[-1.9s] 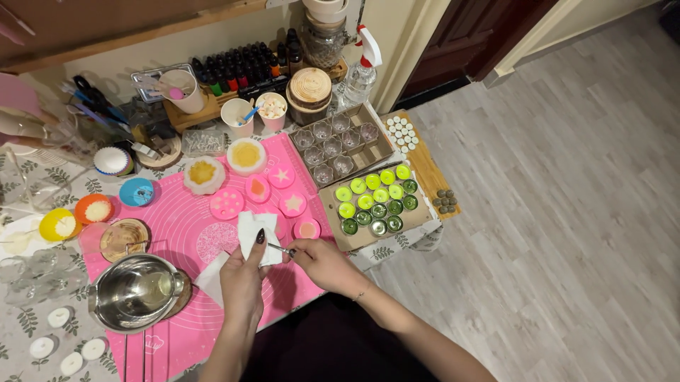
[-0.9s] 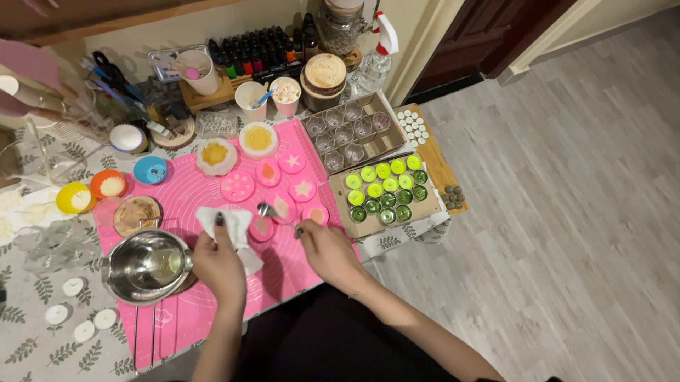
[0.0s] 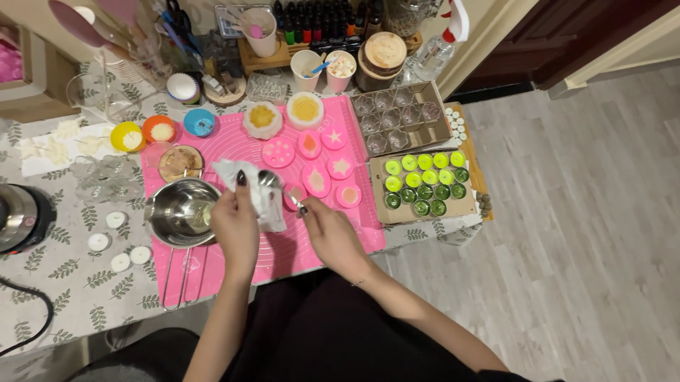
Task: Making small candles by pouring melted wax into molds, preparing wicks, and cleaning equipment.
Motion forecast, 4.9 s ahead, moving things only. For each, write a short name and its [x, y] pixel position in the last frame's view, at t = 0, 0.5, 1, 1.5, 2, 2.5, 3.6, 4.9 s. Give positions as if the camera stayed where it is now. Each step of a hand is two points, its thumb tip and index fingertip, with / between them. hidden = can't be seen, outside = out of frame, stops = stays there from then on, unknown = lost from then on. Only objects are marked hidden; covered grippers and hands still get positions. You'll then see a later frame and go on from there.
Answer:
small metal spoon: [287, 193] [281, 206] [296, 177] [297, 197] [269, 202] [193, 154] stops
crumpled white tissue: [253, 193] [257, 184] [255, 181] [270, 178] [116, 238] [104, 252] hidden hidden
white wiping tissue: hidden hidden hidden hidden hidden hidden [238, 204] [247, 216]
left hand: [242, 183]/[252, 207] [258, 178]/[272, 182] [248, 179]/[261, 199] [276, 180]/[280, 181] [126, 244]/[132, 234] [101, 267]/[101, 252] [175, 256]/[199, 266] [163, 253]/[188, 266]
right hand: [304, 215]/[300, 211] [296, 217]/[287, 211] [314, 204]/[310, 200] [322, 217]/[318, 214] [275, 208]/[269, 215] [223, 193]/[236, 188] [220, 202]/[227, 204] [254, 201]/[264, 210]

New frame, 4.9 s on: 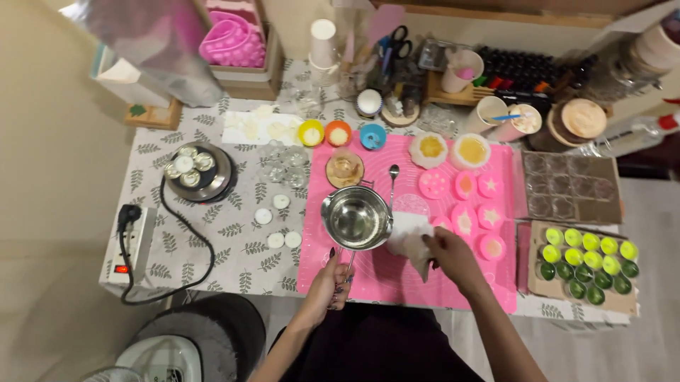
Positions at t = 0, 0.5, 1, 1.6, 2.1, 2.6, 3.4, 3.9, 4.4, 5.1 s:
steel melting pot with long handle: [356, 218] [375, 220] [379, 220] [379, 218] [387, 217] [387, 219] [378, 213] [377, 211] [377, 209] [377, 205]
white wiping tissue: [412, 249] [370, 221] [361, 224] [364, 223] [367, 214] [369, 233] [371, 229] [360, 227] [363, 227] [353, 195]
left hand: [334, 256]/[350, 276] [344, 259]/[355, 289] [351, 264]/[362, 290] [350, 261]/[363, 288] [354, 260]/[365, 292] [355, 261]/[364, 292] [351, 261]/[358, 285] [351, 256]/[362, 283] [352, 258]/[360, 284] [354, 262]/[359, 281]
right hand: [425, 239]/[429, 249] [382, 227]/[376, 221] [367, 234]/[366, 231] [377, 230]/[371, 219] [378, 228]/[368, 215] [379, 233]/[378, 228] [380, 222]/[375, 219] [367, 222]/[369, 220] [356, 220]/[361, 224] [361, 199]/[358, 206]

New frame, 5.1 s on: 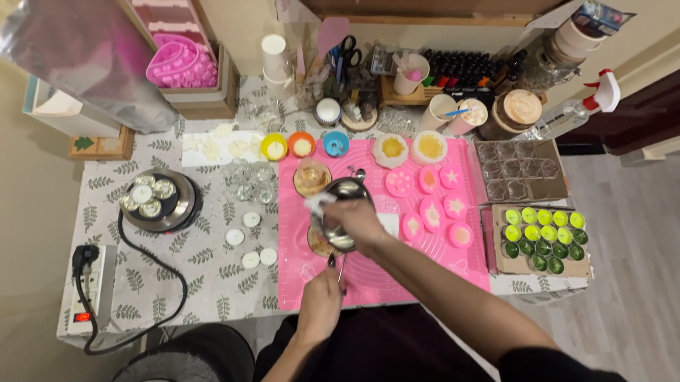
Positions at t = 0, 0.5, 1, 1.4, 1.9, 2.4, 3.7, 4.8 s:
steel melting pot with long handle: [345, 212] [364, 230] [359, 226] [356, 222] [353, 220] [346, 222] [359, 217] [360, 225]
white wiping tissue: [320, 206] [357, 243] [348, 241] [336, 236] [355, 238] [332, 235] [341, 221] [350, 219]
left hand: [331, 272]/[338, 290] [340, 281]/[343, 292] [335, 269]/[347, 300] [332, 270]/[344, 299] [331, 272]/[345, 297] [325, 269]/[340, 300] [336, 266]/[349, 297] [338, 273]/[337, 296]
right hand: [329, 209]/[326, 216] [362, 239]/[361, 233] [356, 248]/[360, 243] [336, 234]/[337, 228] [353, 229]/[343, 219] [343, 234]/[348, 233] [349, 215]/[348, 212] [347, 227]/[342, 227]

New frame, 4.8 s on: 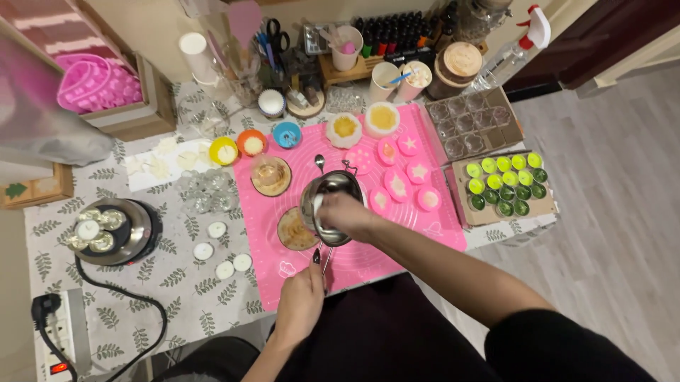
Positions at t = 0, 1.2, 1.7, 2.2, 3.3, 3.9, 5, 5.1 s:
steel melting pot with long handle: [334, 208] [321, 229] [292, 229] [290, 233] [290, 233] [290, 233] [300, 234] [302, 229]
white wiping tissue: [319, 205] [331, 212] [364, 242] [370, 245] [455, 281] hidden hidden hidden
flat stack of white tissues: [363, 210] [363, 210] [363, 210] [363, 210] [345, 239] [354, 242] [358, 221] [358, 221]
left hand: [315, 262]/[320, 283] [299, 286]/[298, 305] [284, 281]/[305, 300] [296, 280]/[278, 274] [364, 248]/[357, 242] [354, 245]/[342, 250] [292, 299]/[280, 286] [293, 293]/[275, 277]
right hand: [317, 214]/[313, 215] [335, 202]/[323, 202] [366, 240]/[368, 233] [376, 243]/[376, 238] [460, 286]/[456, 283] [441, 294]/[434, 292] [381, 98]/[383, 93] [390, 97]/[392, 93]

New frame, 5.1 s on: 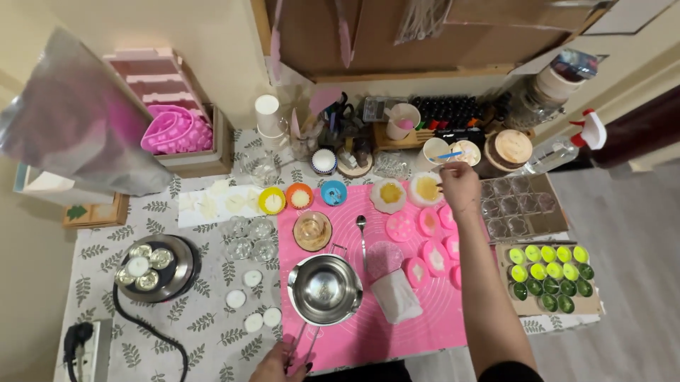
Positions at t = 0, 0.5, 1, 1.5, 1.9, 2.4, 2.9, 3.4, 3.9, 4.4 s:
steel melting pot with long handle: [324, 289] [321, 286] [322, 288] [218, 353] [148, 369] [135, 370] [131, 372] [118, 367] [71, 379] [57, 366]
white tealight candle: [137, 266] [137, 266] [137, 266] [137, 266] [137, 266] [107, 275] [86, 280] [191, 306] [191, 326] [191, 326]
left hand: [305, 365]/[288, 340] [303, 359]/[285, 337] [315, 366]/[306, 374] outside outside outside outside outside outside outside
right hand: [442, 169]/[443, 165] [431, 171]/[428, 169] [363, 206]/[363, 201] [207, 240]/[208, 232] [99, 274]/[93, 269] [87, 279]/[82, 272] [85, 278]/[83, 272] [200, 324]/[203, 322] [179, 301]/[188, 283] [185, 303]/[192, 283]

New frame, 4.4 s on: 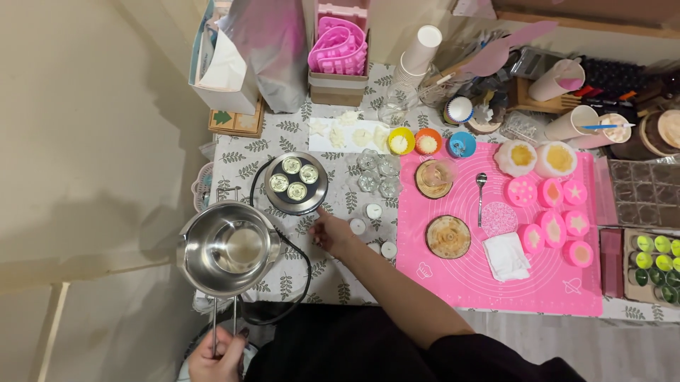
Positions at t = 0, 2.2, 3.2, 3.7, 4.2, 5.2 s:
steel melting pot with long handle: [228, 248] hidden [346, 250] [343, 235] [357, 245] [308, 273]
thin blue-purple tweezers: hidden hidden hidden hidden [493, 57] [452, 244]
right hand: [316, 223]/[316, 207] [494, 80]/[493, 68] [522, 64]/[516, 58] [536, 56]/[532, 49] [498, 56]/[492, 49] [465, 243]/[464, 235]

